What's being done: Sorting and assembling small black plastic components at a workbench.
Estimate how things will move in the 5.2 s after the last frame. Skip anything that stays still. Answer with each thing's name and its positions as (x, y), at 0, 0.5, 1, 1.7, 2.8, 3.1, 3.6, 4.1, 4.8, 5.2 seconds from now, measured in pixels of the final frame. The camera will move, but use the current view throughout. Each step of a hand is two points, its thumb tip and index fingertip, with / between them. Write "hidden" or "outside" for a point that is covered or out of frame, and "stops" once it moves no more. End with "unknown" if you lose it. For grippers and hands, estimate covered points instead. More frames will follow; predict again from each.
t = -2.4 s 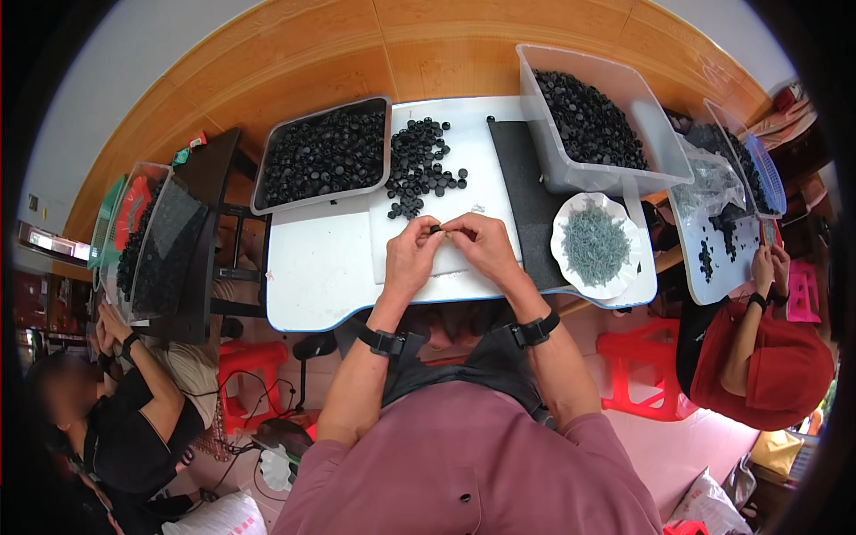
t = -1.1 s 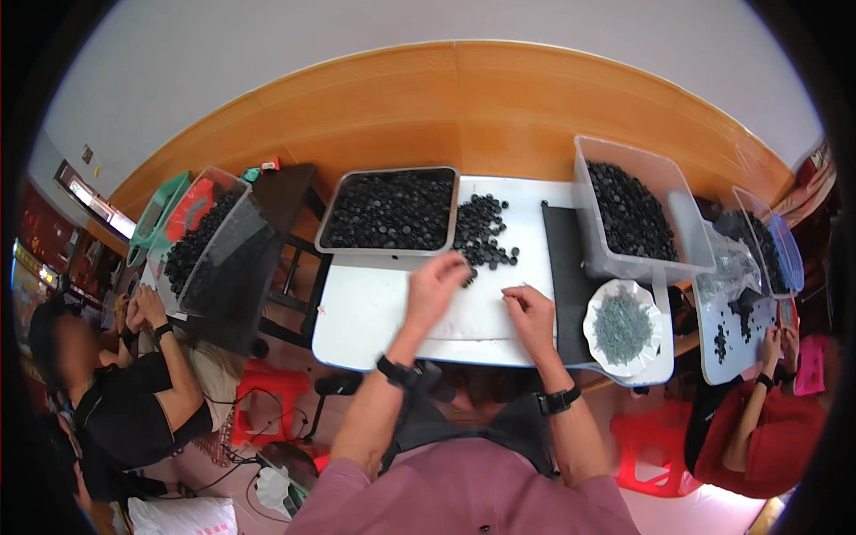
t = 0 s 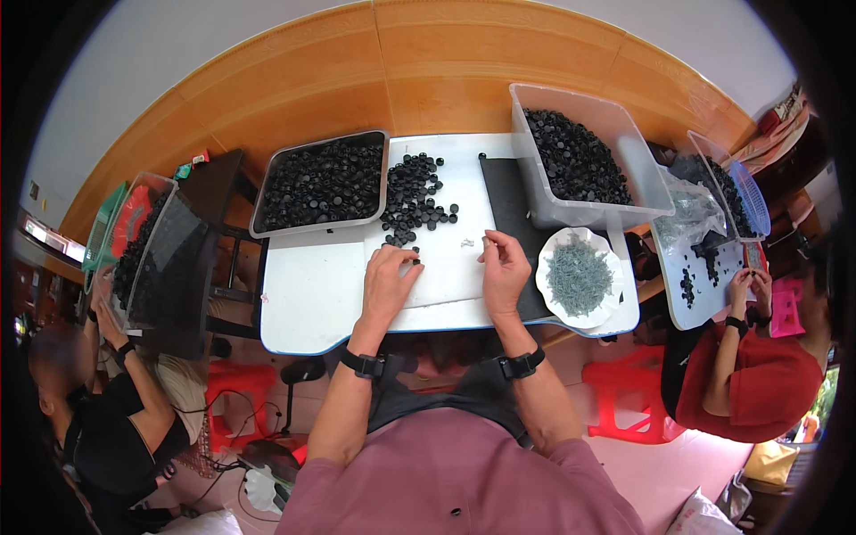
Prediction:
small black plastic disc: (416, 261) (419, 263) (420, 263) (418, 265) (418, 268) (419, 266) (416, 263) (423, 266) (465, 254) (461, 253)
left hand: (420, 267)/(414, 259) (420, 269)/(415, 260) (423, 269)/(417, 260) (421, 271)/(417, 258) (422, 273)/(417, 261) (423, 272)/(417, 260) (420, 269)/(414, 259) (422, 272)/(420, 258) (432, 237)/(431, 225) (447, 221)/(449, 210)
right hand: (487, 241)/(486, 235) (473, 243)/(471, 241) (473, 234)/(473, 230) (432, 263)/(424, 259) (426, 267)/(425, 260) (433, 266)/(427, 258) (433, 267)/(427, 257) (430, 271)/(425, 260) (464, 258)/(468, 252) (461, 257)/(464, 251)

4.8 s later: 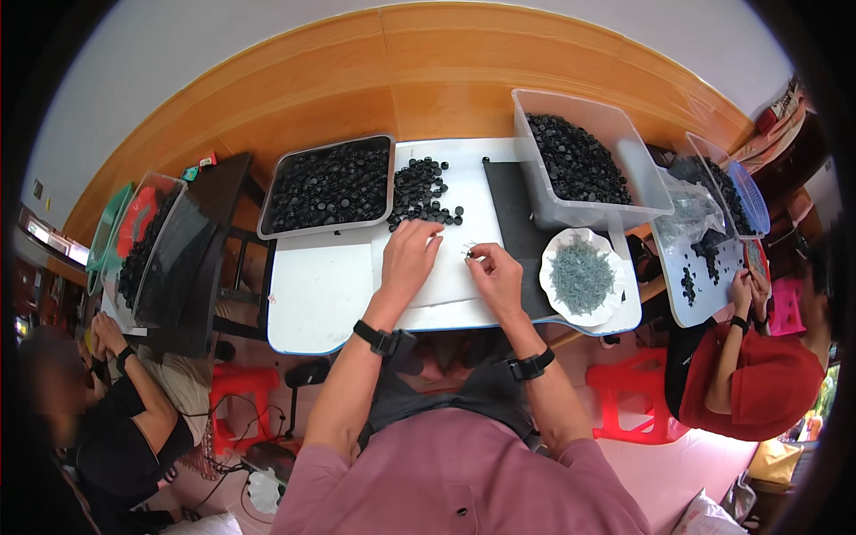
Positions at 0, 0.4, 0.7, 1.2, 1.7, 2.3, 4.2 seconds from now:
small black plastic disc: (471, 255) (468, 255) (468, 254) (462, 258) (459, 261) (453, 263) (450, 261)
round black plastic cap: (457, 221) (457, 218) (456, 217) (444, 259) stops
left hand: (439, 238)/(438, 227) (453, 224)/(456, 213) (454, 224)/(454, 212) (447, 266)/(442, 251) stops
right hand: (470, 260)/(474, 253) (467, 259)/(470, 252) (468, 260)/(473, 253) (464, 264)/(468, 254) (463, 268)/(464, 256) (460, 269)/(459, 258) (455, 257)/(457, 259)

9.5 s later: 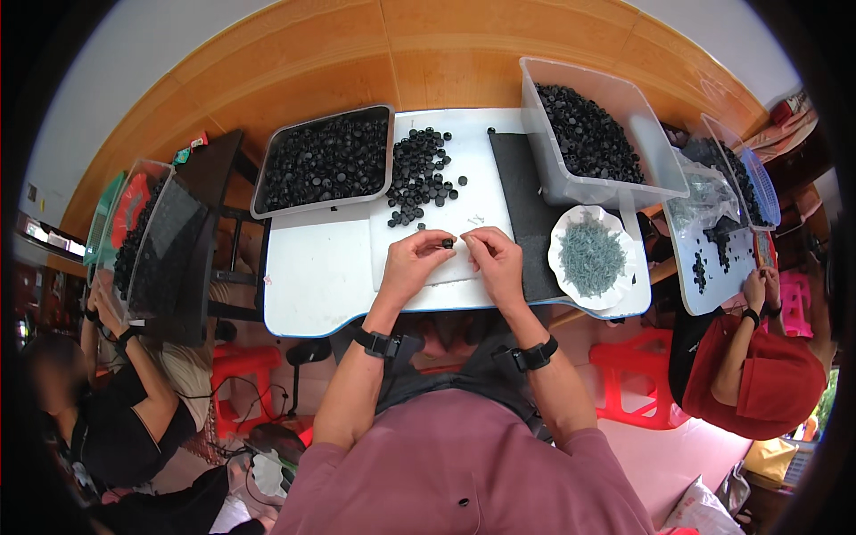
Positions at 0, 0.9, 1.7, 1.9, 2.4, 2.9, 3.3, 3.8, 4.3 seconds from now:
small black plastic disc: hidden hidden (421, 225) (420, 226) (435, 237) stops
left hand: (450, 254)/(450, 238) (430, 231)/(427, 218) (425, 237)/(420, 221) (423, 235)/(416, 222) (435, 246)/(433, 235) (433, 243)/(431, 232) (434, 244)/(432, 231) (435, 244)/(431, 228) (434, 241)/(428, 224)
right hand: (469, 239)/(463, 238) (471, 238)/(466, 239) (486, 229)/(483, 227) (491, 224)/(487, 222) (472, 219)/(474, 216) (448, 230)/(445, 225) (442, 231)/(440, 227) (441, 231)/(440, 227) (446, 239)/(444, 230)

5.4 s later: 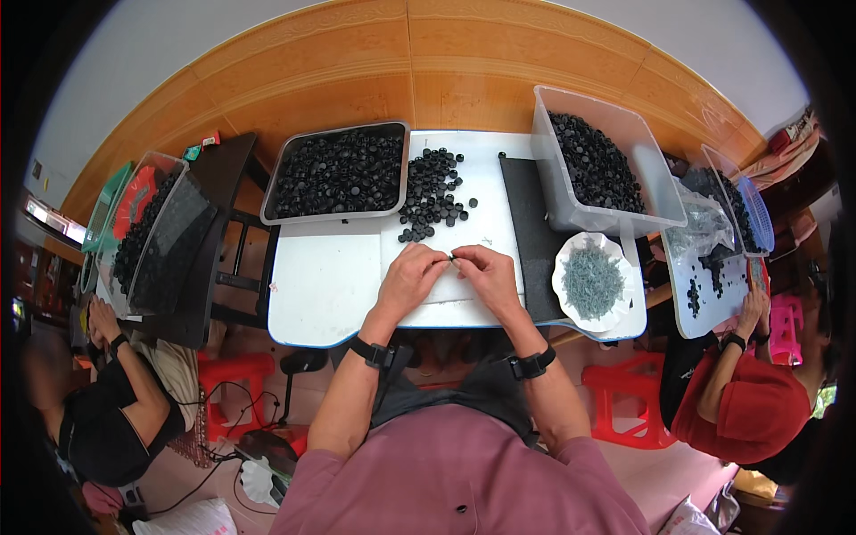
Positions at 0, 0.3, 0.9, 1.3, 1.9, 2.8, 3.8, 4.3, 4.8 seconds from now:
small black plastic disc: (451, 258) (452, 259) (451, 261) (450, 262) (450, 260) (473, 244) (468, 247) (457, 252) (455, 254)
round black plastic cap: hidden hidden hidden hidden hidden (444, 217) (446, 245) (451, 252) (450, 253)
left hand: (444, 264)/(441, 258) (445, 266)/(443, 259) (444, 266)/(442, 260) (445, 267)/(443, 262) (443, 265)/(441, 260) (446, 227)/(442, 216) (444, 254)/(447, 240) (444, 258)/(447, 243) (447, 262)/(449, 246)
right hand: (457, 261)/(454, 252) (457, 264)/(453, 254) (458, 264)/(453, 256) (456, 265)/(452, 257) (456, 263)/(451, 257) (472, 249)/(475, 242) (471, 254)/(473, 245) (466, 257)/(467, 248) (462, 260)/(463, 251)

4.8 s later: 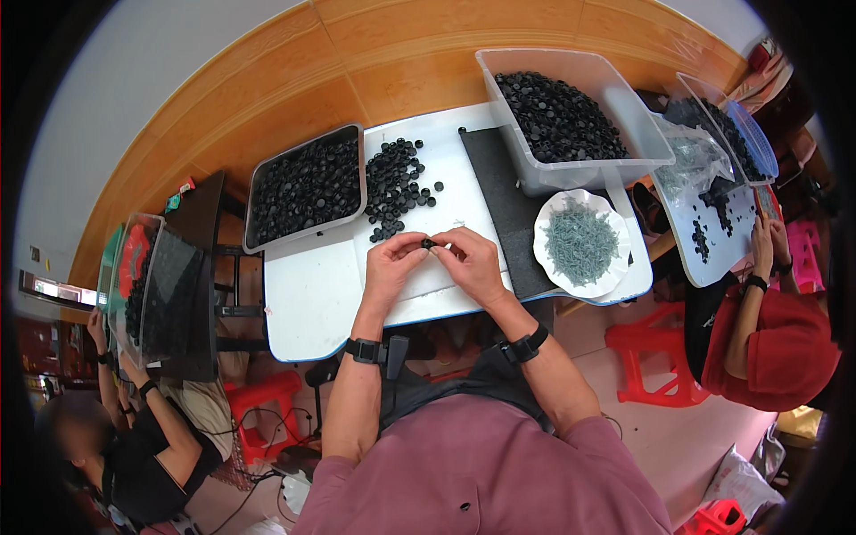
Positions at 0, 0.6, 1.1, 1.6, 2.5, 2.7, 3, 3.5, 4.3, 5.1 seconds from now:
left hand: (425, 252)/(424, 236) (426, 250)/(426, 233) (428, 250)/(425, 234) (424, 249)/(422, 235) (424, 247)/(422, 235) (430, 247)/(422, 234) (431, 245)/(420, 234) (431, 249)/(423, 236) (436, 256)/(430, 244) (352, 205)/(343, 189)
right hand: (437, 249)/(436, 239) (438, 247)/(436, 237) (438, 246)/(437, 238) (436, 244)/(435, 240) (432, 244)/(432, 244) (434, 241)/(431, 242) (437, 240)/(431, 239) (441, 244)/(433, 242) (451, 243)/(446, 240) (471, 226)/(467, 220)

